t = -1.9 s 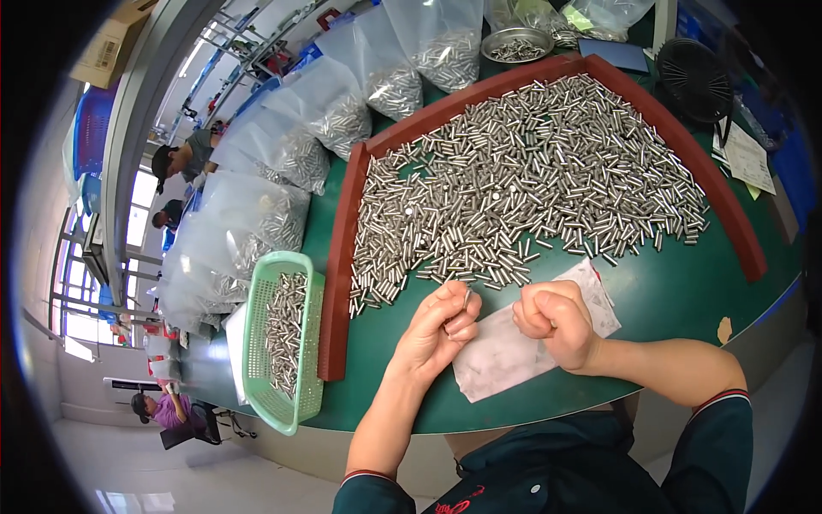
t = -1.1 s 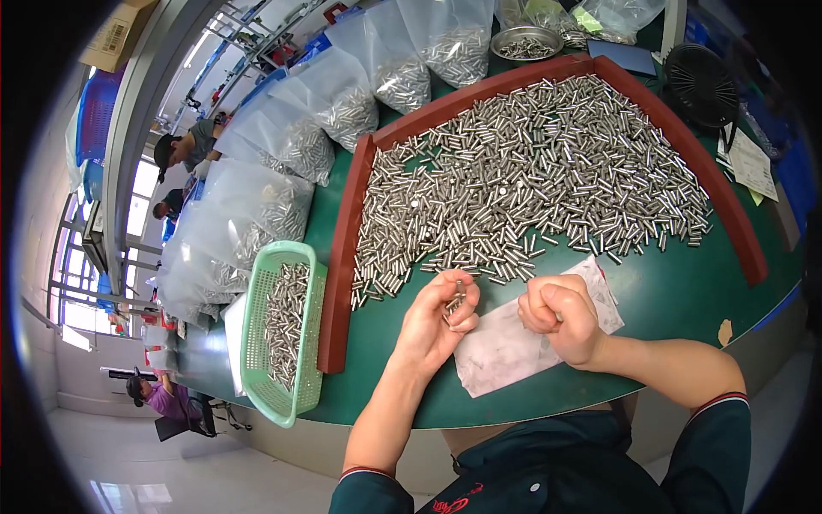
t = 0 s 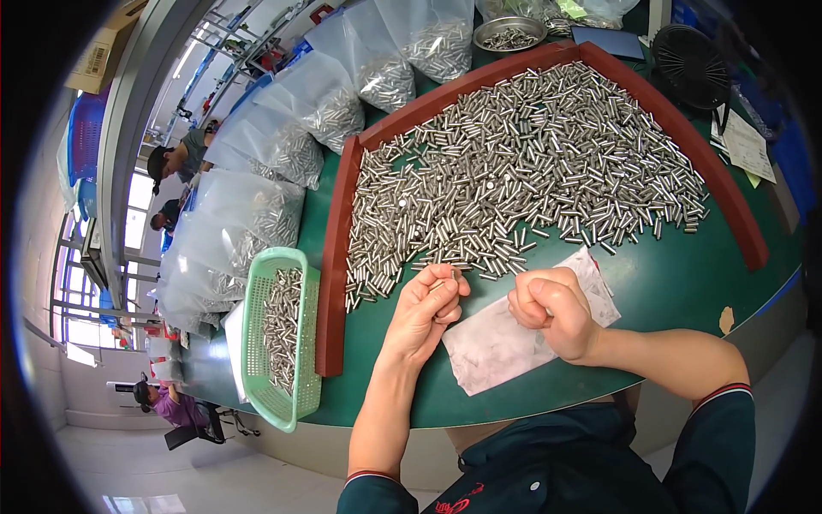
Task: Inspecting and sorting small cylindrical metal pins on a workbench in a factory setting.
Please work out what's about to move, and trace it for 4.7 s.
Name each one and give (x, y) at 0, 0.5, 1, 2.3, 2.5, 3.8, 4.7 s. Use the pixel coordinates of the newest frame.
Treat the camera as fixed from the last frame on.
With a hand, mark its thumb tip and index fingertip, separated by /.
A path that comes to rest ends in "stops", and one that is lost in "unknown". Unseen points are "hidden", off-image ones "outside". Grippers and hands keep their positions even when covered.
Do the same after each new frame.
small steel pin: (455, 274) (455, 275) (427, 302) hidden hidden hidden hidden
small steel pin: hidden hidden hidden (458, 278) (453, 278) (501, 322) (491, 327)
left hand: (449, 282)/(451, 273) (447, 277)/(459, 272) (413, 266)/(433, 290) (444, 280)/(452, 277) (444, 280)/(455, 278) (497, 328)/(489, 325) (502, 325)/(493, 324)

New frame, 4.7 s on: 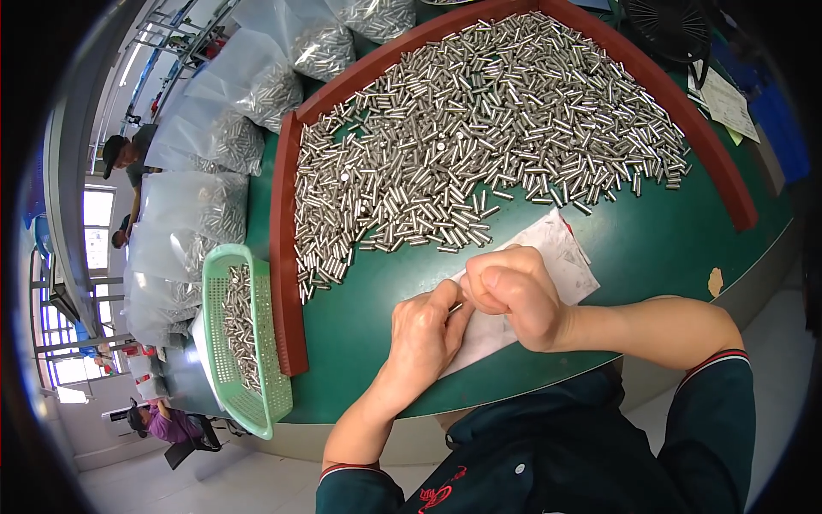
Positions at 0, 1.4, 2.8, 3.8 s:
left hand: (468, 303)/(458, 303) (223, 317)/(210, 316) (363, 262)/(356, 250) (366, 269)/(359, 261)
right hand: (483, 277)/(506, 308) (523, 215)/(540, 256) (507, 349)/(520, 340) (495, 341)/(514, 339)

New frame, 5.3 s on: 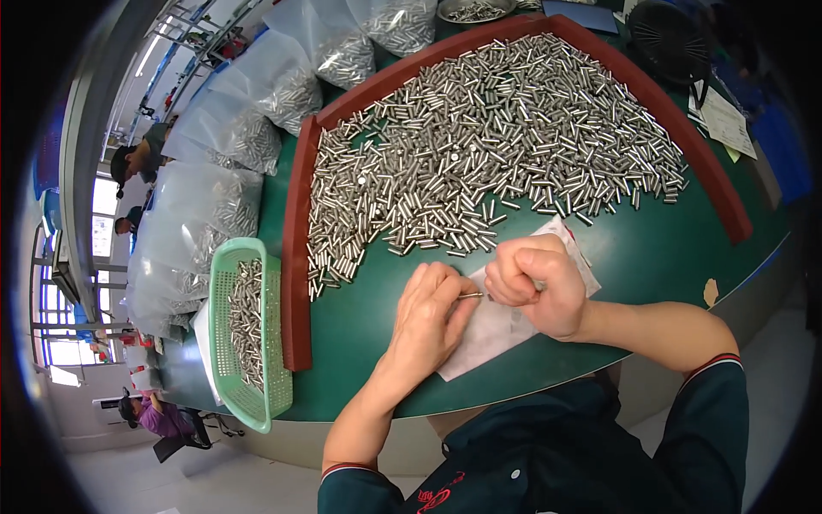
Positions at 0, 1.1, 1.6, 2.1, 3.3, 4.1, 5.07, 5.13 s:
small steel pin: (470, 296) (470, 299) (470, 300) (468, 300) (447, 271) hidden hidden hidden
left hand: (467, 302)/(464, 293) (470, 305)/(465, 297) (469, 304)/(465, 298) (469, 305)/(464, 297) (439, 275)/(451, 268) (361, 249)/(378, 262) (401, 267)/(392, 268) (400, 262)/(395, 264)
right hand: (515, 255)/(533, 291) (504, 260)/(522, 291) (504, 256)/(523, 288) (495, 261)/(517, 291) (509, 246)/(528, 283) stops

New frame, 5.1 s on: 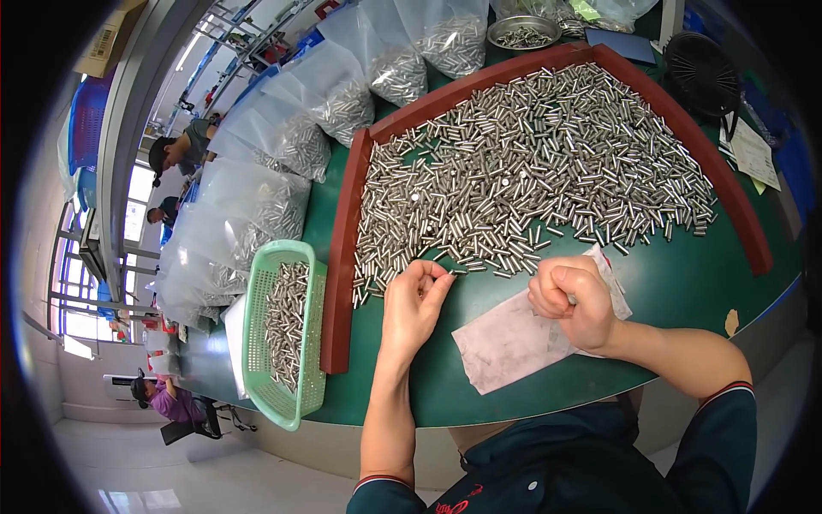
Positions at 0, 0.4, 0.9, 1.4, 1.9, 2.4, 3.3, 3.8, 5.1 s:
small steel pin: (453, 271) (452, 273) (454, 279) (460, 289) (520, 320) (520, 321) (508, 320) (429, 282) hidden
left hand: (445, 277)/(440, 279) (443, 276)/(446, 271) (448, 278)/(448, 274) (455, 291)/(454, 285) (514, 323)/(505, 319) (513, 326)/(505, 325) (512, 326)/(503, 326) (411, 268)/(428, 267) (499, 334)/(494, 315)

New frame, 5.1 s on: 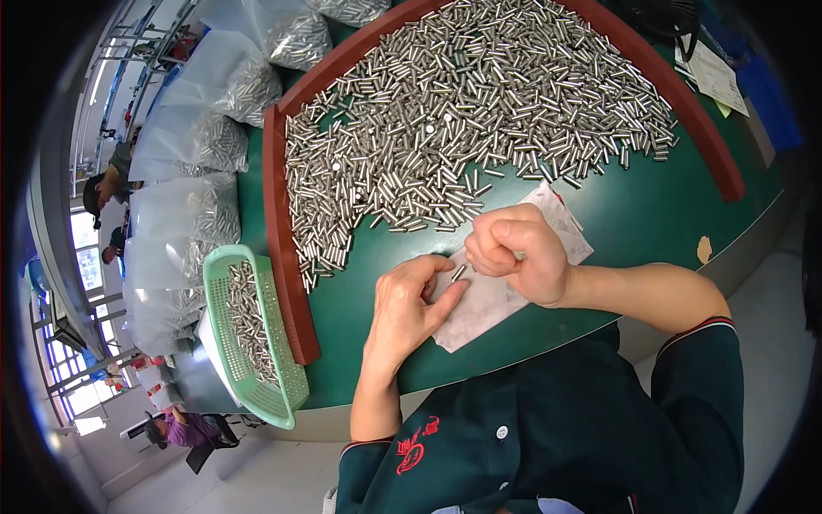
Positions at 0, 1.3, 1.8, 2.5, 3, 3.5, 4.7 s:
small pointed metal hand tool: (518, 256) hidden (520, 246) (519, 249) (525, 246) (522, 248) (478, 275)
small steel pin: (459, 272) (457, 266) (363, 261) hidden hidden hidden hidden
left hand: (455, 289)/(445, 271) (447, 270)/(441, 272) (342, 235)/(362, 254) (401, 235)/(392, 234) (352, 240)/(362, 220) (347, 245)/(354, 240) (476, 268)/(463, 266)
right hand: (490, 229)/(514, 261) (484, 245)/(510, 268) (493, 225)/(515, 258) (493, 229)/(517, 257) (496, 226)/(521, 255) (495, 226)/(519, 255) (510, 218)/(530, 252)

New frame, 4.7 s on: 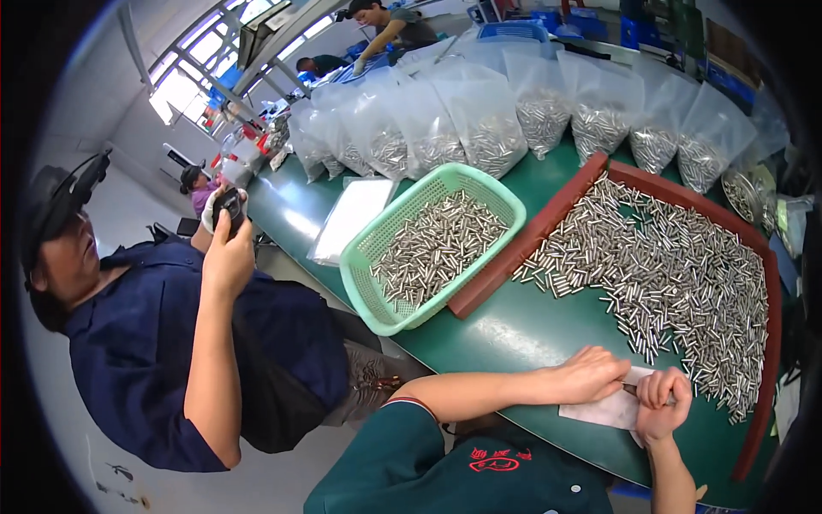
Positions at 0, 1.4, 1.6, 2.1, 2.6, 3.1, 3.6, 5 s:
small pointed metal hand tool: (632, 389) (664, 397) (661, 396) (659, 397) (659, 399) (658, 400) hidden (660, 394)
left hand: (611, 385)/(609, 377) (604, 386)/(600, 380) (604, 384)/(601, 379) (606, 385)/(603, 379) (607, 385)/(602, 380) (606, 386)/(602, 382) (606, 383)/(600, 378) (597, 334)/(602, 326)
right hand: (679, 377)/(662, 402) (668, 374)/(658, 399) (665, 376)/(657, 399) (663, 376)/(654, 400) (659, 378)/(650, 402) (663, 376)/(652, 401) (657, 379)/(646, 403) (663, 373)/(652, 397)

